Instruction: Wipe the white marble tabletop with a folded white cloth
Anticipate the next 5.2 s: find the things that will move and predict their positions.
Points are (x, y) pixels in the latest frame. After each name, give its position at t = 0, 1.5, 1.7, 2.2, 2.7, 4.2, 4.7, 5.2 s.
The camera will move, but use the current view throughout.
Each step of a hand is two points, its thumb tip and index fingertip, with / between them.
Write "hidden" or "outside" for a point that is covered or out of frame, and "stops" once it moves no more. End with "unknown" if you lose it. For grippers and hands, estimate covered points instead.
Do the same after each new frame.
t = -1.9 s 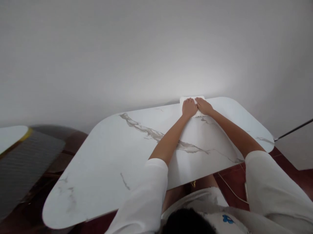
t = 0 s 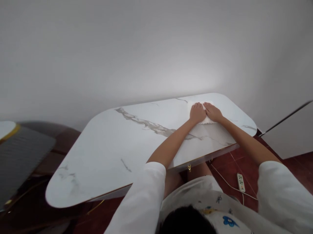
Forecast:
folded white cloth: (202, 112) (213, 131) (223, 133) (224, 116) (205, 101) (240, 123) (226, 104) (206, 100)
left hand: (203, 110)/(202, 105) (216, 128)/(212, 119) (226, 130)/(221, 121) (227, 113)/(223, 108) (207, 99)/(204, 96) (244, 119)/(240, 113) (230, 102)/(227, 99) (207, 98)/(207, 95)
right hand: (205, 109)/(202, 104) (218, 127)/(213, 118) (227, 128)/(222, 120) (228, 112)/(223, 107) (207, 99)/(204, 96) (244, 119)/(239, 112) (230, 102)/(227, 99) (210, 97)/(208, 94)

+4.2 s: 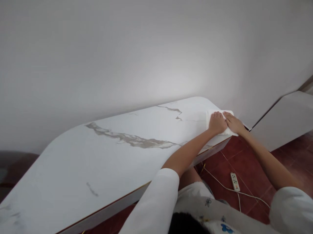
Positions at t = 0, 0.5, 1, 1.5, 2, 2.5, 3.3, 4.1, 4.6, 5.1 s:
folded white cloth: (222, 124) (209, 106) (189, 104) (137, 116) (71, 139) (18, 204) (90, 162) (102, 124) (110, 134) (88, 170)
left hand: (224, 120)/(221, 114) (211, 104)/(209, 101) (189, 102)/(189, 99) (136, 116)/(138, 109) (66, 139)/(71, 131) (13, 203)/(20, 183) (85, 159)/(81, 150) (98, 122)/(103, 117) (106, 132)/(110, 123) (81, 171)/(77, 159)
right hand: (225, 119)/(221, 112) (213, 104)/(210, 101) (192, 101)/(190, 98) (138, 112)/(138, 109) (68, 134)/(71, 129) (19, 194)/(19, 180) (88, 154)/(83, 147) (101, 121)/(102, 116) (107, 131)/(111, 123) (82, 170)/(78, 159)

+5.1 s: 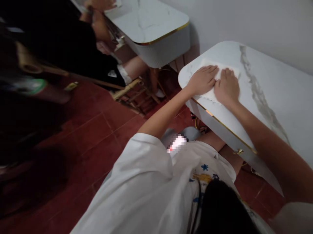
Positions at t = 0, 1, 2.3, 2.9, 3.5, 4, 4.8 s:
folded white cloth: (216, 82) (210, 98) (206, 99) (230, 69) (228, 63) (221, 104) (257, 62)
smartphone with pink screen: (177, 144) (166, 150) (183, 135) stops
left hand: (217, 79)/(220, 69) (185, 135)/(180, 123) unknown
right hand: (217, 79)/(221, 70) (212, 94)/(216, 82) (212, 96)/(213, 82) (236, 65)/(242, 59) (234, 59)/(242, 53) (228, 96)/(234, 86) (264, 61)/(266, 57)

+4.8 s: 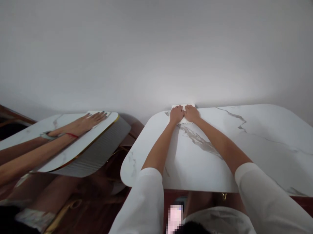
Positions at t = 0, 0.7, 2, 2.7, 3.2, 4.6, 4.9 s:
folded white cloth: (183, 113) (194, 132) (203, 113) (223, 125) (243, 167) (251, 127) (260, 157)
left hand: (182, 111)/(184, 110) (193, 128)/(195, 122) (205, 110)/(205, 109) (224, 122)/(223, 117) (241, 161)/(237, 146) (255, 125)/(252, 119) (266, 153)/(262, 140)
right hand: (185, 111)/(185, 108) (196, 130)/(197, 122) (208, 111)/(205, 108) (227, 123)/(225, 115) (250, 163)/(241, 148) (254, 124)/(251, 117) (268, 151)/(261, 138)

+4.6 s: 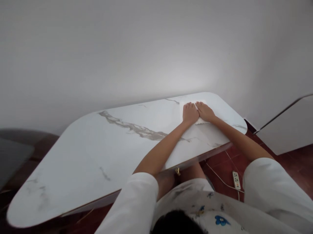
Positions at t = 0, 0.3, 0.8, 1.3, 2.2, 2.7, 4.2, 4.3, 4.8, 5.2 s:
folded white cloth: (195, 112) (201, 134) (213, 120) (194, 102) (217, 115) (230, 118) (127, 111) (116, 113) (75, 137) (39, 200)
left hand: (196, 110)/(195, 106) (203, 129)/(201, 120) (215, 115)/(213, 112) (195, 99)/(194, 97) (218, 111)/(217, 107) (234, 114)/(231, 111) (122, 108)/(128, 106) (110, 110)/(117, 108) (68, 136)/(76, 126) (30, 198)/(43, 175)
right hand: (197, 109)/(195, 105) (204, 127)/(201, 119) (216, 115)/(211, 110) (196, 99)/(193, 95) (219, 111)/(216, 105) (234, 114)/(229, 109) (126, 106)/(128, 106) (114, 108)/(117, 108) (68, 134)/(75, 124) (34, 194)/(38, 174)

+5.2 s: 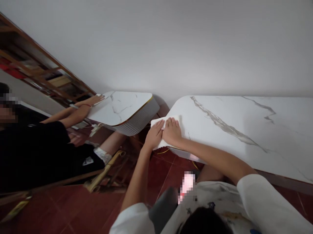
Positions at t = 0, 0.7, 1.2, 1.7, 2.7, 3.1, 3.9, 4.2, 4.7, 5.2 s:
folded white cloth: (164, 131) (186, 114) (191, 99) (202, 105) (211, 122) (205, 104) (218, 103) (213, 113) (206, 138) (222, 118)
left hand: (163, 128)/(166, 120) (185, 110)/(187, 105) (191, 97)/(193, 94) (200, 102)/(204, 98) (209, 118)/(212, 112) (204, 101)/(208, 99) (217, 100)/(220, 97) (211, 110)/(215, 105) (206, 134)/(209, 124) (224, 115)/(225, 109)
right hand: (165, 128)/(166, 119) (188, 109)/(187, 105) (194, 96)/(193, 95) (202, 102)/(205, 97) (213, 120)/(212, 113) (208, 101)/(206, 98) (219, 102)/(221, 97) (213, 111)/(216, 105) (210, 137)/(209, 126) (226, 116)/(223, 109)

